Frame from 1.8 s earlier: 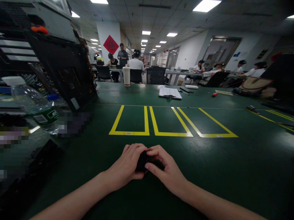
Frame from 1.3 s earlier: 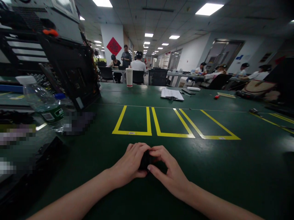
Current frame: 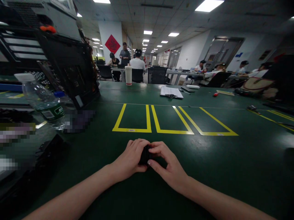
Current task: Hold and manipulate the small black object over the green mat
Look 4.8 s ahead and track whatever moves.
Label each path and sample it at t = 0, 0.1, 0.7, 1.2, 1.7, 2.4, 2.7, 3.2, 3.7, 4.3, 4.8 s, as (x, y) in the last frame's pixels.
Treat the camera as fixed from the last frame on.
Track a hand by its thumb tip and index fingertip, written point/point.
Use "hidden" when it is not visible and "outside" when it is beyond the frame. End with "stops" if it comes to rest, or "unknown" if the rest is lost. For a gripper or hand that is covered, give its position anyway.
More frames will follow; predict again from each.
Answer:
right hand: (152, 163)/(149, 154) (152, 161)/(150, 153) (152, 163)/(150, 155) (152, 161)/(149, 151) (151, 157)/(149, 147) (151, 158)/(148, 149) (152, 162)/(150, 153) (151, 161)/(148, 149) (151, 158)/(150, 145) (152, 160)/(151, 149) (152, 161)/(150, 150)

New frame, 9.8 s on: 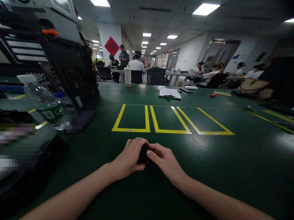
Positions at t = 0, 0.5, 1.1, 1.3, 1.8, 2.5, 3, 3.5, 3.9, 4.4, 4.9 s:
left hand: (145, 164)/(151, 144) (144, 165)/(149, 138) (148, 171)/(147, 131) (148, 167)/(145, 135) (146, 165)/(144, 147) stops
right hand: (149, 153)/(144, 145) (146, 158)/(143, 147) (146, 160)/(143, 146) (146, 160)/(144, 147) (149, 155)/(144, 147) (148, 160)/(146, 148) stops

